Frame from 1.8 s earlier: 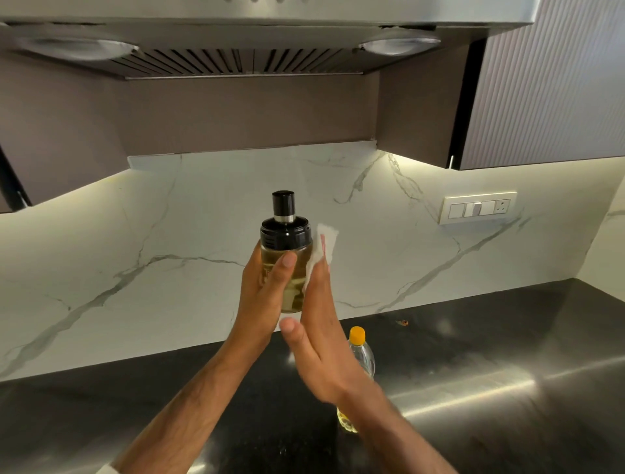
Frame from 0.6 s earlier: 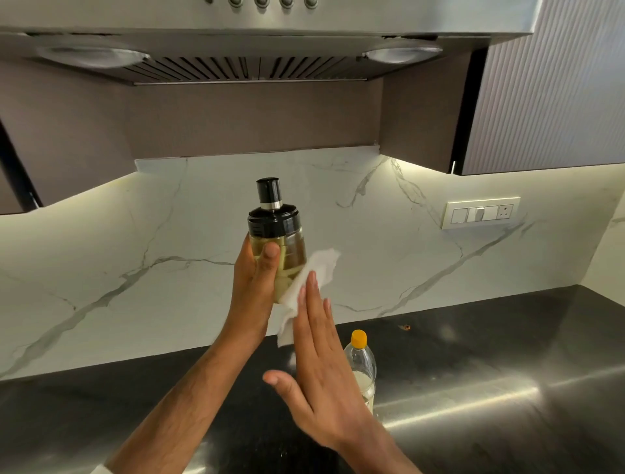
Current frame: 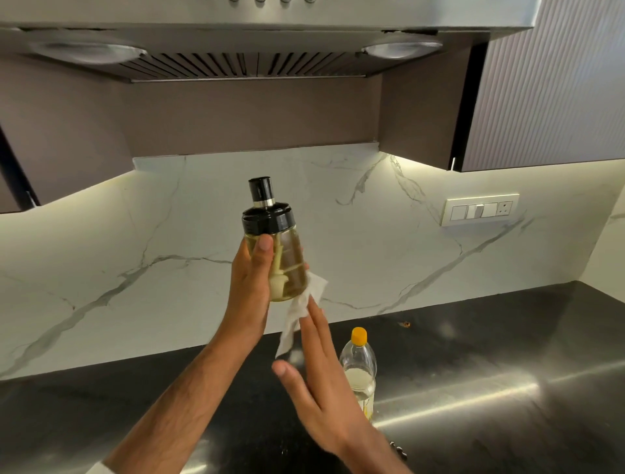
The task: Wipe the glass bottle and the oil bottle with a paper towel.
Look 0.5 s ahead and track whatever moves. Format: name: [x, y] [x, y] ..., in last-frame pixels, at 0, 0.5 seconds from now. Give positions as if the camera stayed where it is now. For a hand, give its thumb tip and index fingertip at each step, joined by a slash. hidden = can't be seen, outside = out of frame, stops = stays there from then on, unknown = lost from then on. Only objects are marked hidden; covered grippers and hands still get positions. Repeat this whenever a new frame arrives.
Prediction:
left hand: [276, 240]/[283, 229] [286, 243]/[294, 235]
right hand: [273, 355]/[298, 292] [311, 299]/[306, 289]

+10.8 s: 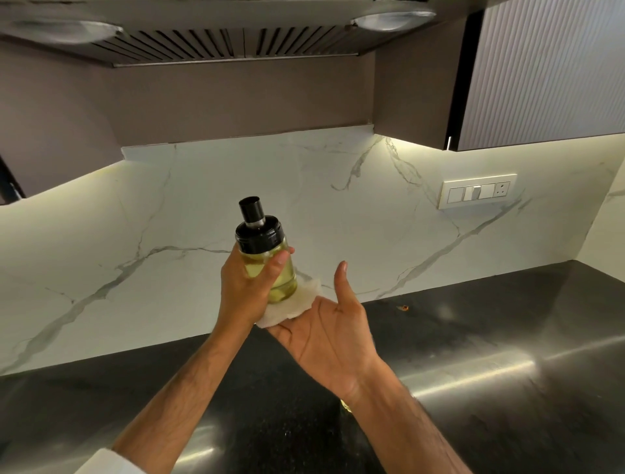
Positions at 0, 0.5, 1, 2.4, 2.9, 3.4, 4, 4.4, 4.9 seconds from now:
glass oil dispenser with black cap: hidden [275, 261] [283, 278] [280, 261] [285, 274] [288, 278] [282, 297] [272, 282] [267, 266]
white paper towel: [290, 306] [301, 313] [311, 320] [298, 278] [300, 283] [326, 242] [255, 255] [290, 248] [289, 255]

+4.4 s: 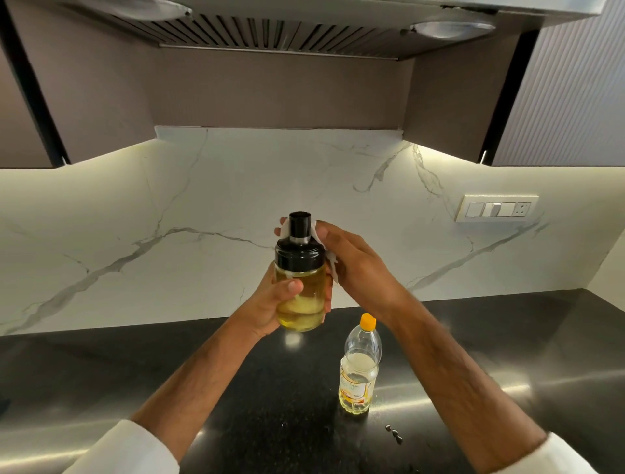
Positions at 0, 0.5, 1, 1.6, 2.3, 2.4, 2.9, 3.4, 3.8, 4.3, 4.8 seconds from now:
glass oil dispenser with black cap: [300, 274] [295, 257] [283, 252] [272, 245] [278, 219] [276, 221] [259, 257] [231, 282] [244, 316] [251, 325] [250, 321]
white paper towel: [320, 242] [318, 249] [312, 284] [321, 290] [250, 243] [250, 245] [311, 253] [271, 340] [289, 365] [290, 367] [285, 358]
left hand: [318, 279]/[333, 267] [320, 266]/[308, 238] [310, 258]/[292, 235] [308, 252]/[283, 229] [283, 250]/[269, 236] [281, 252]/[269, 242] [290, 263]/[268, 244] [252, 286]/[244, 271] [265, 325]/[245, 308] [266, 333]/[249, 318] [264, 330]/[249, 315]
right hand: [320, 229]/[293, 232] [320, 259]/[315, 234] [315, 278]/[309, 265] [321, 280]/[316, 275] [276, 247]/[263, 248] [279, 253]/[262, 255] [306, 246]/[299, 240] [269, 330]/[263, 331] [298, 351]/[284, 357] [286, 362]/[290, 358] [284, 353]/[288, 351]

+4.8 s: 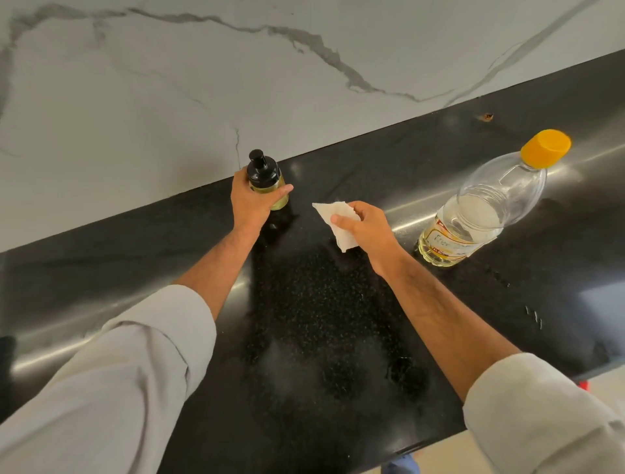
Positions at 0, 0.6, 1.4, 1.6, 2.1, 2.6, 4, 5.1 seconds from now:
white paper towel: [339, 223] [350, 257] [572, 295] [595, 275] outside outside hidden hidden
plastic oil bottle with yellow cap: [485, 205] [485, 205] [480, 215] [499, 218] [613, 233] outside outside outside
left hand: [292, 189]/[259, 171] [302, 231]/[292, 217] [489, 246]/[454, 195] [511, 232]/[477, 195] outside/[572, 187] outside outside outside
right hand: [336, 217]/[338, 211] [343, 247]/[348, 239] [583, 288]/[565, 275] [609, 269]/[590, 250] outside outside unknown

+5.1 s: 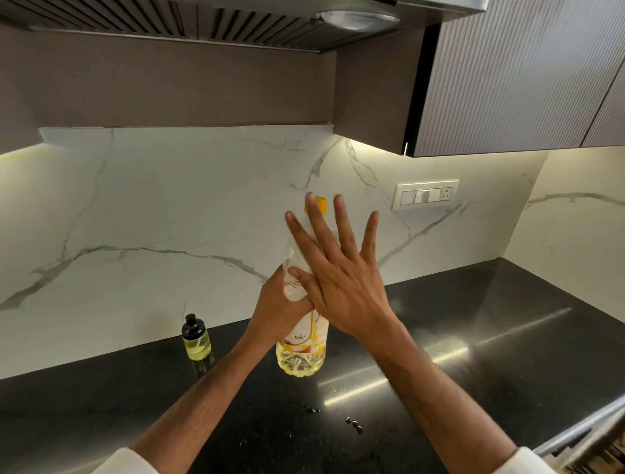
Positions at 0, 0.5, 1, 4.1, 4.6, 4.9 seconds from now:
white paper towel: [297, 264] [285, 274] [293, 258] [316, 225] [320, 241] [320, 257]
plastic oil bottle with yellow cap: [304, 313] [299, 303] [305, 278] [296, 292] [304, 287] [313, 307]
left hand: [324, 288]/[306, 266] [330, 289]/[301, 258] [318, 269]/[303, 251] [319, 284]/[297, 242] [321, 287]/[305, 249] [286, 229]/[295, 209]
right hand: [291, 263]/[295, 211] [272, 256]/[288, 223] [285, 274]/[315, 218] [307, 220]/[294, 212] [290, 273]/[284, 237] [296, 298]/[286, 256]

